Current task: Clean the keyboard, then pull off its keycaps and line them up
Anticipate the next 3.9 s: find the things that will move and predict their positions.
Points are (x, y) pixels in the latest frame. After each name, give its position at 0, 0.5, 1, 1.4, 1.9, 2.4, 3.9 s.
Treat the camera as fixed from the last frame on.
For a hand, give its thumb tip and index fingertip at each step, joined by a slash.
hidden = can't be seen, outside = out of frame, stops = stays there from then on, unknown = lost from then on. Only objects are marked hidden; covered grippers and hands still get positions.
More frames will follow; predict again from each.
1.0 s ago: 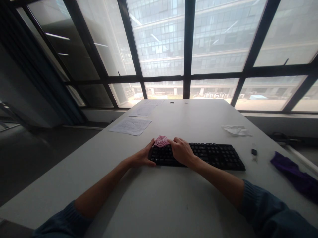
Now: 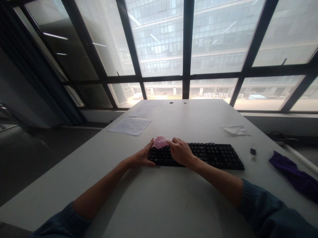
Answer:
pink spiral brush: (160, 142) (161, 142) (160, 143) (159, 144) (159, 144) (159, 146) (158, 154)
right hand: (171, 147)/(166, 142) (172, 147)/(166, 142) (171, 147)/(165, 143) (171, 148)/(165, 144) (171, 148)/(164, 143) (170, 149)/(165, 146) (168, 151)/(165, 151)

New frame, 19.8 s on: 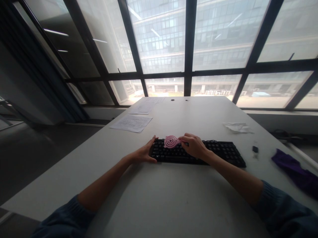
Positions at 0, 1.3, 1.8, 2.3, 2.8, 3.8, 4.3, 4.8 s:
pink spiral brush: (171, 141) (171, 144) (170, 145) (169, 147) (169, 149) (165, 153) stops
right hand: (182, 142)/(178, 140) (181, 144)/(178, 142) (181, 144)/(178, 144) (180, 146)/(177, 145) (180, 148)/(176, 147) (177, 151)/(172, 151) stops

